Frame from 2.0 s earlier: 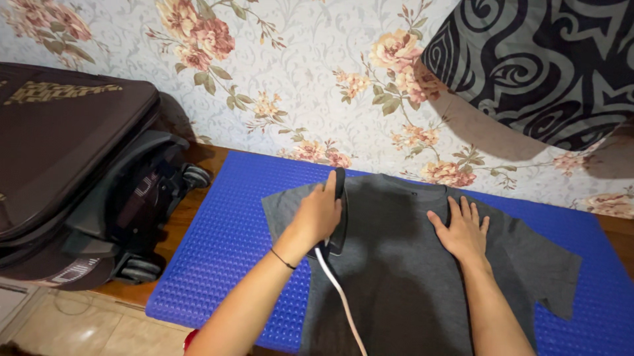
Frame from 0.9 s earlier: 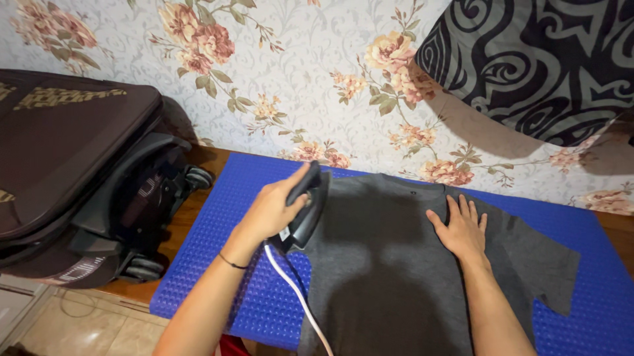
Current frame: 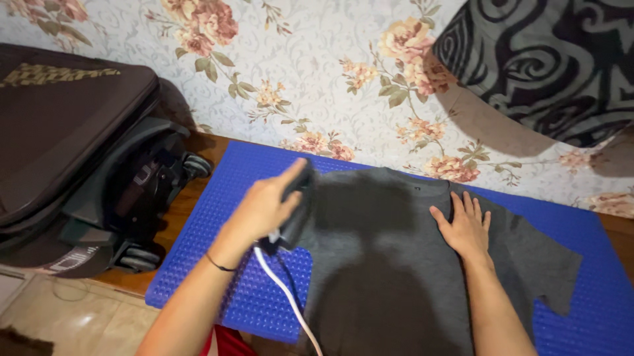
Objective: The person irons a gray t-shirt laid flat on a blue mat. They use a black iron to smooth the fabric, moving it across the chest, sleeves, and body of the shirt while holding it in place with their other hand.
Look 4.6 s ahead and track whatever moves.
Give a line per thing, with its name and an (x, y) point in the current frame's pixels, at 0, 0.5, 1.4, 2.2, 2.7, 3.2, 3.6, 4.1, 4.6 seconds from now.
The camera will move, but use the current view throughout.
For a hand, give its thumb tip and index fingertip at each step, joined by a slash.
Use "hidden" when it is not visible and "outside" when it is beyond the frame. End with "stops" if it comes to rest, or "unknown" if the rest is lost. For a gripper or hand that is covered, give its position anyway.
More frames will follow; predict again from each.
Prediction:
black clothes iron: (295, 206) (318, 213) (302, 208) (315, 212) (371, 226) (371, 226) (385, 213) (363, 194) (359, 194)
left hand: (294, 200)/(298, 168) (325, 202)/(323, 169) (310, 180)/(300, 173) (328, 175)/(320, 154) (355, 183)/(352, 170) (329, 199)/(327, 177) (333, 202)/(327, 175) (318, 189)/(311, 155) (319, 201)/(317, 184)
right hand: (432, 210)/(456, 192) (433, 210)/(456, 193) (433, 212)/(455, 194) (432, 212)/(453, 194) (435, 211)/(457, 194) (424, 192)/(439, 187) (395, 210)/(400, 177) (372, 190)/(371, 167) (357, 179)/(377, 172)

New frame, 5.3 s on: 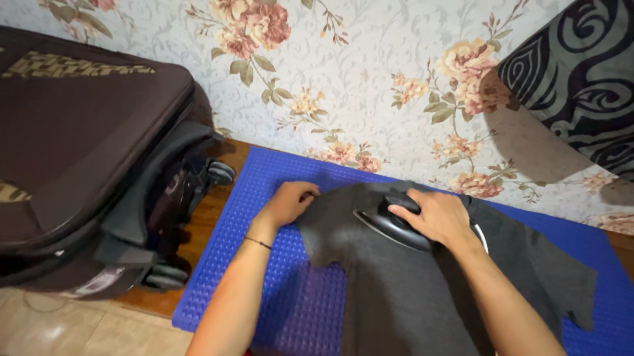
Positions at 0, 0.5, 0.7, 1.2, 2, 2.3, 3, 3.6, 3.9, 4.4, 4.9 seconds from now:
black clothes iron: (399, 221) (395, 209) (379, 205) (346, 202) (341, 203) (340, 204) (340, 203) (339, 207) (344, 215) (369, 215) (373, 232)
left hand: (311, 195)/(315, 187) (304, 195)/(300, 190) (301, 197)/(298, 193) (297, 195)/(294, 195) (292, 192)/(293, 195) (293, 191)/(293, 193) (298, 204)/(294, 195) (296, 194)/(293, 187) stops
right hand: (392, 203)/(413, 197) (391, 193)/(415, 192) (380, 193)/(402, 187) (338, 199)/(367, 193) (330, 194)/(360, 191) (332, 201)/(358, 192) (331, 202)/(358, 191) (332, 200)/(358, 189) (339, 211)/(362, 196) (362, 207)/(390, 200) (366, 228)/(389, 211)

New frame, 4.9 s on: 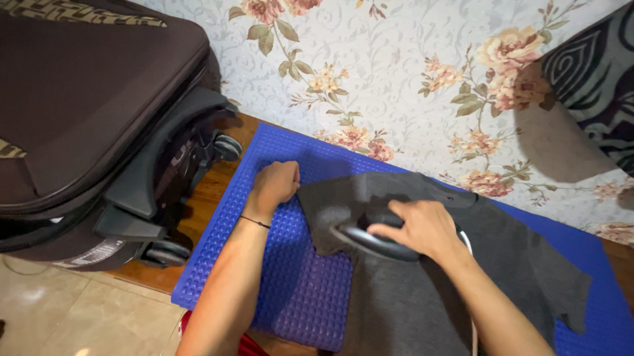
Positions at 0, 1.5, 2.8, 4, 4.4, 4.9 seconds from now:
black clothes iron: (381, 234) (427, 261) (427, 261) (386, 197) (380, 197) (374, 214)
left hand: (295, 184)/(293, 179) (374, 204)/(368, 183) (378, 211)/(358, 182) (393, 176)/(393, 161) (394, 180)/(392, 163) (395, 199)/(388, 185)
right hand: (371, 228)/(396, 212) (443, 222)/(463, 205) (432, 225)/(457, 207) (434, 228)/(457, 208) stops

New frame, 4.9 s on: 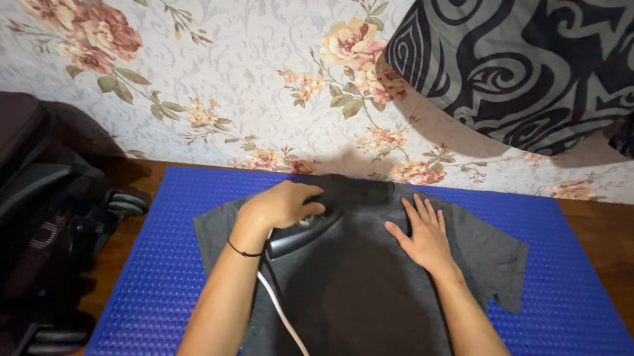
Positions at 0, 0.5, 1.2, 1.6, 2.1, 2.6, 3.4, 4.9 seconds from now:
black clothes iron: (301, 228) (307, 239) (326, 239) (326, 239) (326, 239) (326, 239) (323, 239) (401, 229)
left hand: (321, 208)/(318, 193) (332, 210)/(328, 187) (320, 197)/(308, 176) (311, 207)/(308, 190) (310, 212)/(309, 194) (308, 216)/(305, 193) (302, 213)/(293, 189) (302, 211)/(289, 187)
right hand: (388, 225)/(406, 199) (389, 225)/(407, 200) (395, 223)/(412, 197) (396, 219)/(411, 197) (398, 222)/(416, 200) (397, 222)/(413, 199) (319, 218)/(349, 226) (384, 224)/(416, 212)

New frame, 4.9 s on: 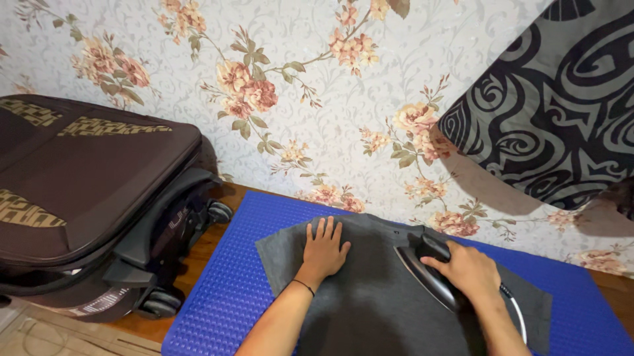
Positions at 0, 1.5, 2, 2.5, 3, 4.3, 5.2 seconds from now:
black clothes iron: (435, 269) (440, 272) (439, 272) (439, 272) (449, 271) (449, 282) (452, 284)
left hand: (348, 244)/(338, 222) (349, 245)/(339, 223) (350, 245)/(340, 223) (349, 245)/(339, 222) (348, 249)/(339, 225) (357, 261)/(338, 232) (357, 254)/(338, 225)
right hand: (421, 259)/(449, 255) (427, 261)/(454, 259) (427, 262)/(455, 261) (427, 263)/(455, 261) (438, 258)/(471, 263) (440, 268)/(472, 269) (441, 268)/(472, 270)

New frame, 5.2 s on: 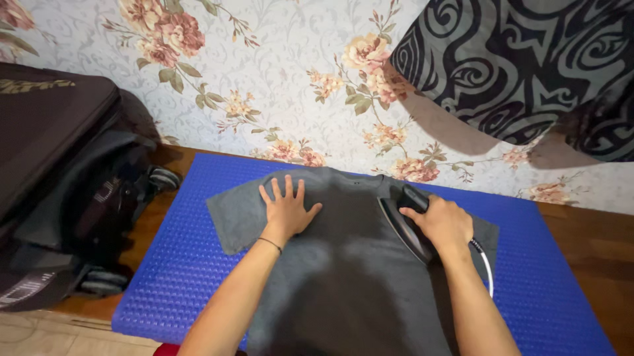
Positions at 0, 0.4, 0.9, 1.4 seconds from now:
right hand: (400, 211)/(430, 209) (427, 189)/(450, 167) (425, 257)/(444, 218) (421, 239)/(436, 209)

